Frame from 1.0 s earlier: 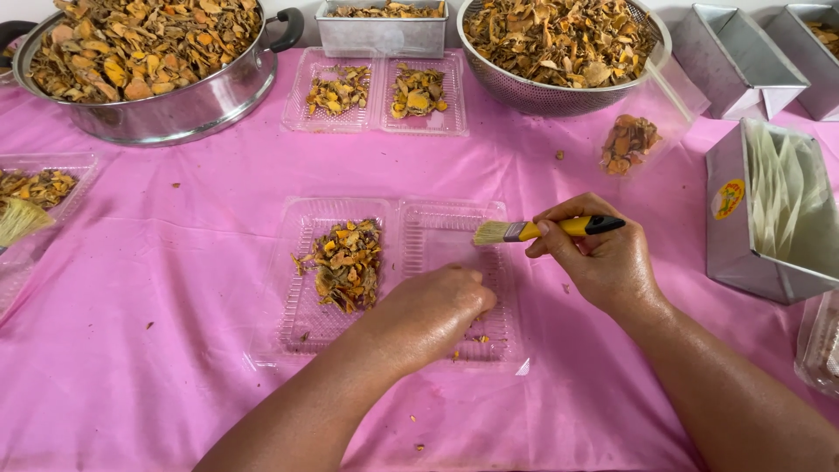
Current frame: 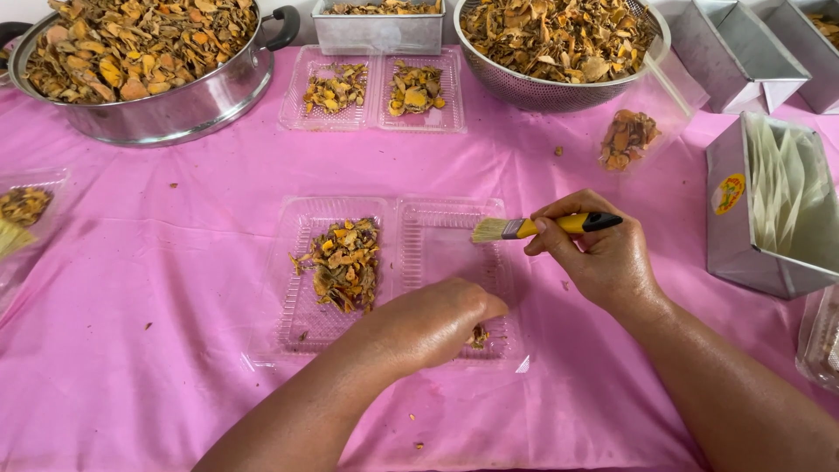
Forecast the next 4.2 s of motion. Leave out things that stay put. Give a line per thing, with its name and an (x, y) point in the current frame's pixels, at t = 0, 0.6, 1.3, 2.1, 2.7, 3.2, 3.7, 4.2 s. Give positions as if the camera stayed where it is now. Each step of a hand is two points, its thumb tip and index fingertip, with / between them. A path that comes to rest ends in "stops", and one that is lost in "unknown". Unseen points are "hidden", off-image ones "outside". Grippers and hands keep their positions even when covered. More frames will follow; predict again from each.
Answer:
yellow-handled paintbrush: (547, 227) (547, 227) (546, 227) (547, 227) (545, 228) (553, 237) (578, 218) (535, 227)
clear clamshell container with dried turmeric slices: (395, 282) (395, 282) (395, 282) (395, 282) (395, 282) (395, 282) (422, 270) (438, 267)
pinch of dried turmeric bits: (478, 334) (478, 333) hidden hidden hidden (401, 203) (356, 239) hidden
left hand: (481, 320)/(494, 319) (478, 325)/(499, 314) (463, 341)/(463, 354) (458, 354)/(475, 358) (467, 316)/(467, 332) (405, 213)/(405, 205) (346, 251)/(360, 258) (343, 212)/(358, 189)
right hand: (541, 222)/(548, 222) (539, 224)/(546, 223) (540, 221)/(537, 223) (541, 221)/(540, 223) (541, 228)/(547, 227) (540, 231)/(546, 229) (575, 209)/(568, 205) (529, 239)/(530, 216)

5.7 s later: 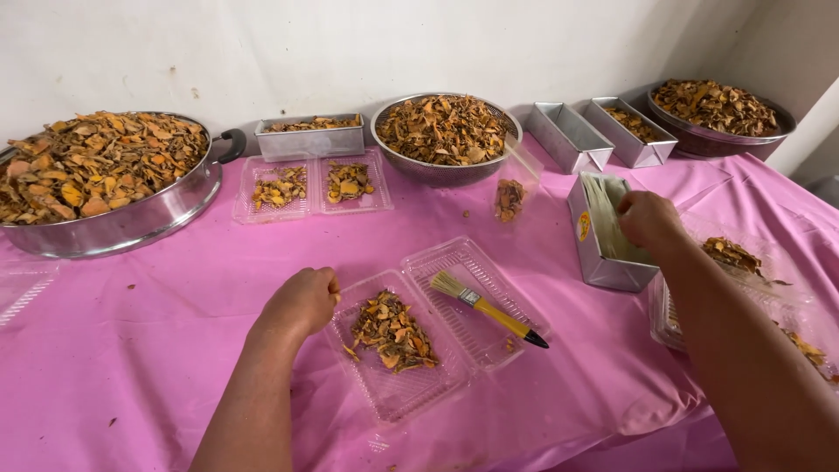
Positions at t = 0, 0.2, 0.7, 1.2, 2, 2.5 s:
small clear plastic zip bag: hidden (650, 151) (446, 279) (414, 273) (424, 280) (430, 293)
left hand: (331, 299)/(333, 302) (332, 296)/(333, 298) (449, 332)/(436, 209) (425, 324)/(406, 227) (427, 306)/(415, 256) (436, 320)/(425, 249)
right hand: (623, 215)/(616, 210) (661, 196)/(651, 199) (457, 256)/(436, 211) (431, 259)/(413, 238) (424, 278)/(422, 253) (425, 310)/(423, 320)

